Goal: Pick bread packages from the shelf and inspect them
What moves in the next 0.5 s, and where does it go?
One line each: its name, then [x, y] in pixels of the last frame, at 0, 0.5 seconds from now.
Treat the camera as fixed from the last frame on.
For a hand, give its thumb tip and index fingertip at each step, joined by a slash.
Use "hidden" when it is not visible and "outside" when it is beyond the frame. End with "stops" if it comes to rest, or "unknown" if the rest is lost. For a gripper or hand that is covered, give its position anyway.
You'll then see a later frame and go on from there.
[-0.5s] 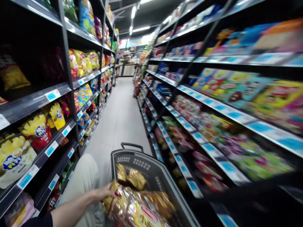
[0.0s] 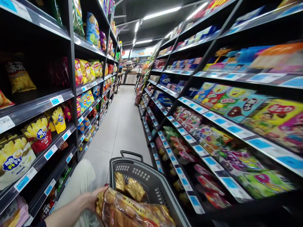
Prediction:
gold mini-bread package: [133, 212] outside
left hand: [106, 186]/[113, 206] [108, 186]/[111, 192]

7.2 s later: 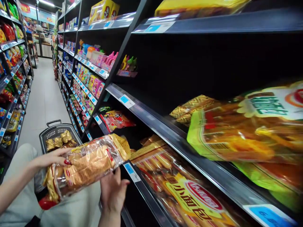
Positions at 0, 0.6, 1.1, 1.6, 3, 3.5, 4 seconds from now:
gold mini-bread package: [85, 167] [82, 172] [88, 164] hidden [75, 164] [75, 162] [72, 164]
left hand: [67, 165]/[79, 154] [71, 145]/[78, 145] [57, 124]/[61, 119] unknown
right hand: [129, 180]/[116, 157] [108, 195]/[101, 182] [99, 190]/[101, 179] unknown

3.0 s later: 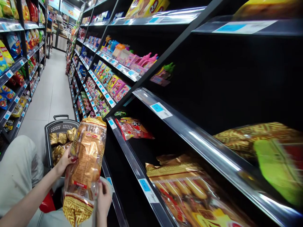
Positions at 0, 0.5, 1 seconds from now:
left hand: [75, 158]/[79, 140] [85, 163]/[83, 141] [81, 160]/[79, 140]
right hand: [102, 182]/[101, 180] [98, 176]/[100, 160] [95, 179]/[97, 160]

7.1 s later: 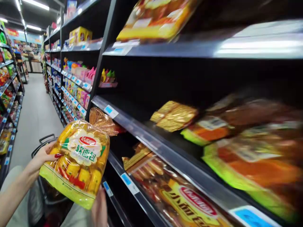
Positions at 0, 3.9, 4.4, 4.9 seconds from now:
yellow-green soft bread bag: [80, 159] [95, 214] [89, 221] outside
left hand: [61, 155]/[65, 141] [77, 207]/[84, 183] unknown

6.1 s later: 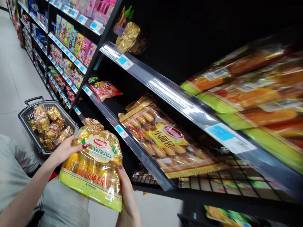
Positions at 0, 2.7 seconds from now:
yellow-green soft bread bag: [95, 164] [61, 126]
yellow-green soft bread bag: [251, 93] [95, 157]
left hand: [86, 147]/[86, 135] [66, 150]/[76, 141]
right hand: [118, 164]/[113, 156] [126, 165]/[132, 146]

